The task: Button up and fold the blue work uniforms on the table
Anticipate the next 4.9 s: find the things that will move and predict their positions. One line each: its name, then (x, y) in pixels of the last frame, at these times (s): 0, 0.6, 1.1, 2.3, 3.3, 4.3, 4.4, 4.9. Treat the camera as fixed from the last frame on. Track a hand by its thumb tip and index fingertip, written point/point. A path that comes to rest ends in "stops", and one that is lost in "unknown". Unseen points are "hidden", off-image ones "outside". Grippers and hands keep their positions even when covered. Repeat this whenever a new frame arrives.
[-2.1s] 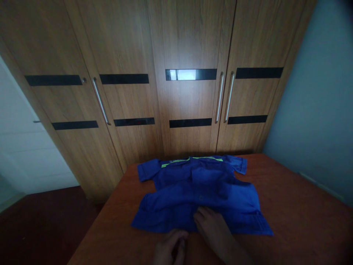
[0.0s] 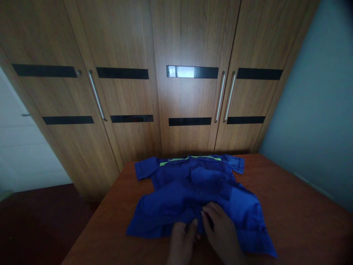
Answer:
left hand: (200, 218)/(199, 233) (200, 218)/(200, 230) (200, 221)/(196, 234) (199, 229)/(204, 221) (193, 211)/(203, 215) (191, 211)/(197, 194) (190, 208)/(196, 194) (168, 190)/(175, 188)
right hand: (206, 213)/(200, 214) (203, 217)/(200, 219) (209, 213)/(202, 209) (215, 213)/(207, 202) (206, 210)/(202, 213) (210, 208)/(208, 210) (217, 205)/(215, 207) (228, 185)/(228, 186)

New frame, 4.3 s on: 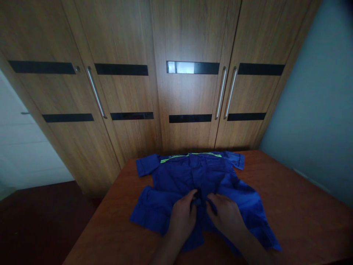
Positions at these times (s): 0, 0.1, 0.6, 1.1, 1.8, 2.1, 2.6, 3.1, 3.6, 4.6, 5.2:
left hand: (192, 206)/(198, 189) (191, 203)/(197, 189) (169, 186)/(176, 184) (194, 188)/(194, 183) (192, 188)/(198, 190) (193, 187)/(199, 189) (168, 172)/(173, 175) (172, 202)/(177, 206) (193, 194)/(195, 190) (187, 193)/(195, 194) (188, 192)/(194, 195)
right hand: (211, 202)/(208, 205) (217, 199)/(215, 202) (228, 181)/(228, 181) (202, 184)/(199, 180) (202, 187)/(196, 183) (202, 186)/(197, 182) (226, 172)/(221, 168) (227, 202)/(218, 201) (202, 192)/(196, 191) (197, 192)/(194, 194) (198, 192)/(194, 189)

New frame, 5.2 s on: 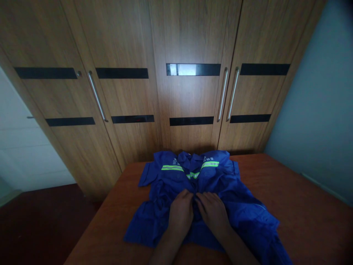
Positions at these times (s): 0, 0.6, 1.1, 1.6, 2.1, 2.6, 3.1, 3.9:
left hand: (189, 200)/(196, 203) (173, 188)/(181, 182) (164, 193)/(167, 195) (187, 190)/(190, 189) (189, 192)/(192, 190) (186, 193)/(193, 191) (186, 193)/(192, 189) (186, 191)/(192, 188)
right hand: (200, 200)/(196, 196) (217, 189)/(214, 184) (220, 194)/(215, 191) (195, 191)/(192, 191) (197, 189)/(193, 188) (197, 190)/(192, 184) (196, 191)/(192, 186) (199, 189)/(193, 185)

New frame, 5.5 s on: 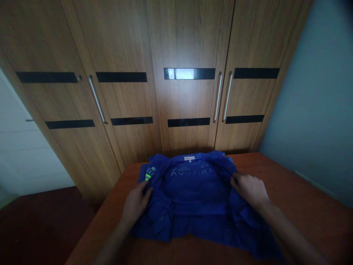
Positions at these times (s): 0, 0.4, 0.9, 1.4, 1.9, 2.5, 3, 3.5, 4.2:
blue work shirt with reflective stripes: (194, 199) (187, 190) (179, 209) (172, 204) (116, 152) (136, 173) stops
blue work shirt with Anji logo: hidden hidden (206, 184) (206, 184) (206, 184) (206, 184) (196, 191) (199, 198) (197, 194)
left hand: (152, 187)/(153, 185) (154, 161)/(154, 155) (182, 208)/(173, 178) (155, 187)/(157, 174) (121, 158)/(117, 147) (139, 183)/(142, 169) (167, 188)/(169, 176) (164, 189)/(162, 184) (174, 187)/(179, 180)
right hand: (233, 178)/(235, 182) (215, 149)/(207, 150) unknown

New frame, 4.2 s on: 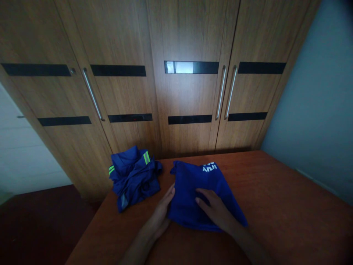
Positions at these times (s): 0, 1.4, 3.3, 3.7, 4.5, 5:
blue work shirt with Anji logo: (201, 197) (193, 202) (210, 197) (211, 198) (209, 202) (211, 201)
left hand: (176, 188)/(181, 180) (173, 189)/(179, 188) (155, 189)/(151, 178) (157, 190)/(158, 177) (153, 205)/(160, 188) (172, 181)/(174, 184)
right hand: (197, 199)/(195, 191) (196, 195)/(190, 186) (273, 188)/(264, 179) (251, 204)/(244, 198) (250, 204)/(244, 203) (246, 172)/(244, 173)

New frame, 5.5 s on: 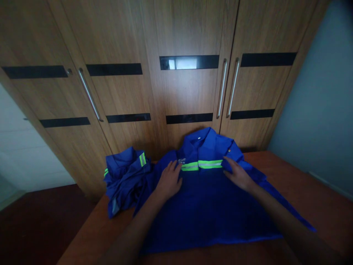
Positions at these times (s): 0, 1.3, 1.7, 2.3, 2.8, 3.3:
left hand: (181, 178)/(183, 164) (147, 155)/(147, 151) (171, 190)/(172, 189) (147, 159)/(150, 156) (143, 166)/(144, 163) (166, 190)/(171, 180)
right hand: (226, 171)/(222, 157) (252, 166)/(248, 163) (253, 172)/(248, 160) (244, 169)/(244, 174) (256, 169)/(253, 160) (235, 180)/(237, 182)

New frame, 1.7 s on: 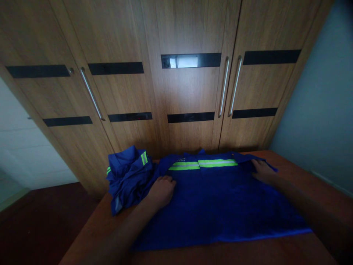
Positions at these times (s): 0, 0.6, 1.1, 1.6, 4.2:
blue work shirt with Anji logo: (211, 197) (209, 197) (209, 198) (208, 198) (213, 208)
left hand: (172, 189)/(174, 188) (149, 158)/(152, 155) (145, 164)/(145, 162) (168, 188)/(172, 179) outside
right hand: (254, 171)/(250, 159) (246, 168)/(246, 173) (258, 168)/(255, 159) (237, 179)/(239, 181) (218, 148)/(212, 140)

